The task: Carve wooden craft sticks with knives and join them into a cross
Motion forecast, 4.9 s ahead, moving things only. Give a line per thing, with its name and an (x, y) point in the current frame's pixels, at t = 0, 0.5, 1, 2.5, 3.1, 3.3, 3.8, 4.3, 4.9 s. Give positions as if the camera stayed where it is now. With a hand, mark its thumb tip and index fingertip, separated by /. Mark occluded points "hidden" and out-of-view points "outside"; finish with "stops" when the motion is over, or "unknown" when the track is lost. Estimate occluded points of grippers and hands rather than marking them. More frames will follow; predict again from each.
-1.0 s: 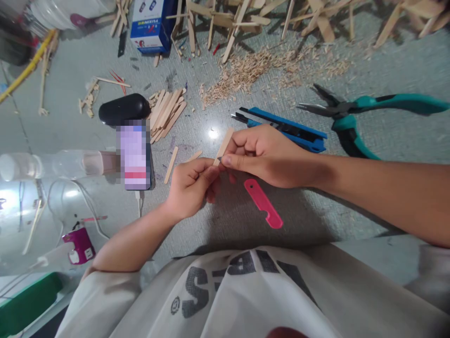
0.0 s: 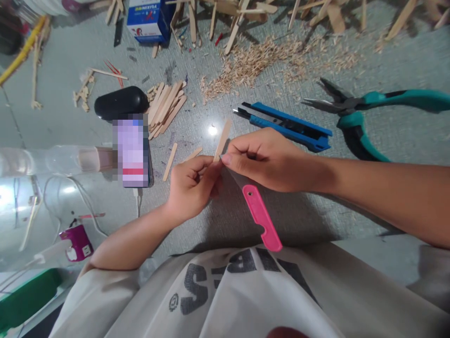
pink-handled folding knife: (255, 202) (251, 196) (250, 192) (256, 189) (262, 195) (262, 194) (261, 197) (254, 197) (254, 200)
left hand: (237, 160)/(219, 185) (234, 158)/(219, 186) (233, 160)/(222, 181) (237, 162)/(223, 176) (236, 160)/(222, 175) (231, 160)/(226, 172) (219, 160)/(221, 175) (221, 162)/(222, 179) (216, 170)/(223, 173)
right hand: (209, 164)/(254, 169) (210, 160)/(249, 168) (214, 154)/(246, 166) (220, 151)/(248, 162) (223, 154)/(253, 165) (224, 154)/(256, 164) (222, 157)/(257, 165) (217, 157)/(254, 166) (225, 159)/(257, 169)

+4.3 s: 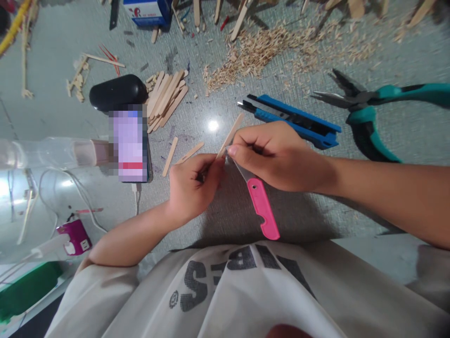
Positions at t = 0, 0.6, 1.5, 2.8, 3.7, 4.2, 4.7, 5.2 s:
pink-handled folding knife: (257, 194) (257, 198) (258, 196) (245, 186) (239, 184) (252, 188) (256, 194) (257, 195)
wooden craft stick: (228, 140) (229, 142) (226, 138) (232, 138) (223, 132) (221, 132) (228, 136) (228, 138)
left hand: (224, 157)/(224, 175) (218, 166)/(225, 169) (227, 157)/(224, 177) (217, 152)/(223, 146) (221, 152)/(226, 158) (219, 152)/(224, 156) (218, 159)/(225, 166) (218, 160)/(224, 164)
right hand: (220, 153)/(259, 162) (228, 154)/(262, 165) (225, 153)/(260, 165) (218, 156)/(233, 162) (224, 155)/(236, 159) (215, 157)/(246, 165) (217, 155)/(260, 166) (216, 155)/(261, 166)

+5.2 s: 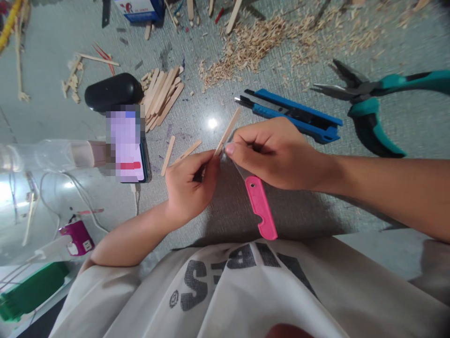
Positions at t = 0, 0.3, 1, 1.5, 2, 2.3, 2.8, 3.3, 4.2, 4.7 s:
pink-handled folding knife: (255, 192) (256, 193) (261, 197) (231, 187) (236, 184) (245, 184) (250, 186) (230, 191) (260, 189) (290, 183)
wooden craft stick: (226, 135) (226, 135) (227, 141) (235, 137) (231, 136) (229, 136) (226, 138) (227, 128) (229, 130) (226, 127)
left hand: (216, 157)/(222, 161) (216, 158)/(221, 161) (217, 166)/(225, 165) (217, 164)/(220, 156) (224, 175)/(220, 168) (215, 167)/(220, 176) (219, 167)/(220, 177) (214, 151)/(213, 154) (218, 145)/(215, 152) (217, 135)/(208, 147)
right hand: (213, 153)/(259, 163) (221, 151)/(259, 163) (221, 156)/(258, 163) (218, 163)/(224, 161) (223, 154)/(233, 161) (222, 155)/(236, 161) (223, 157)/(234, 162) (212, 151)/(233, 160) (224, 150)/(260, 162) (230, 147)/(265, 155)

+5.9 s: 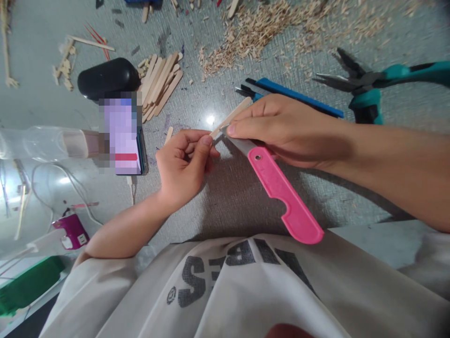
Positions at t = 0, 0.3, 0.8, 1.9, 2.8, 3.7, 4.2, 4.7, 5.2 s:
pink-handled folding knife: (271, 177) (268, 176) (257, 183) (258, 188) (309, 172) hidden hidden hidden hidden
wooden craft stick: (230, 118) (228, 119) (225, 120) (228, 123) (214, 131) (229, 152) (229, 154) (228, 153) (229, 147)
left hand: (218, 132)/(211, 142) (221, 133)/(211, 142) (227, 139)/(213, 145) (225, 147)/(215, 153) (196, 133)/(200, 142) (213, 155)/(220, 159) (211, 155)/(220, 160) (211, 154)/(220, 160) (207, 150)/(216, 157)
right hand: (229, 137)/(263, 141) (229, 136)/(264, 143) (225, 138)/(260, 149) (217, 147)/(253, 151) (218, 136)/(256, 145) (237, 149)/(251, 157) (237, 147)/(251, 154) (244, 148)/(247, 152) (246, 140)/(254, 143)

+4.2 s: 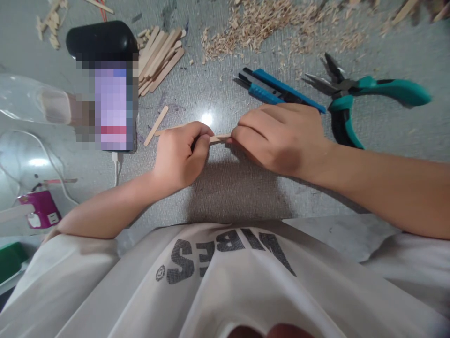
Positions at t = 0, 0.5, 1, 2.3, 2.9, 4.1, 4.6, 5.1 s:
pink-handled folding knife: hidden hidden hidden hidden hidden (219, 145) (219, 146) (283, 189)
wooden craft stick: (220, 139) (220, 138) (221, 132) (220, 135) (220, 138) (210, 153) stops
left hand: (203, 138)/(211, 145) (203, 138)/(211, 145) (200, 132)/(207, 141) (198, 134)/(206, 141) (204, 134)/(204, 142) (222, 121)/(203, 121) unknown
right hand: (229, 132)/(240, 143) (235, 134)/(237, 142) (237, 127)/(244, 133) (235, 127)/(244, 135) (242, 122)/(248, 141) (218, 150)/(235, 157) (215, 147)/(230, 159) (217, 150)/(230, 164)

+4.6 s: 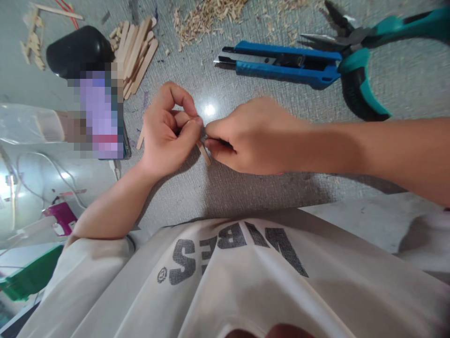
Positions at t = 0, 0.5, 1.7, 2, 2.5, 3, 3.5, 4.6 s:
pink-handled folding knife: (211, 139) (284, 177) (248, 165) (250, 152) (258, 153) (250, 157) (253, 151) (263, 153)
wooden craft stick: (201, 149) (201, 150) (196, 128) (206, 103) (206, 108) (206, 106) (200, 109) (204, 112)
right hand: (207, 142)/(225, 151) (207, 145)/(224, 157) (202, 133)/(235, 136) (211, 110)/(247, 123) (210, 117)/(242, 131) (208, 115)/(236, 125) (206, 110)/(223, 127) (210, 122)/(216, 134)

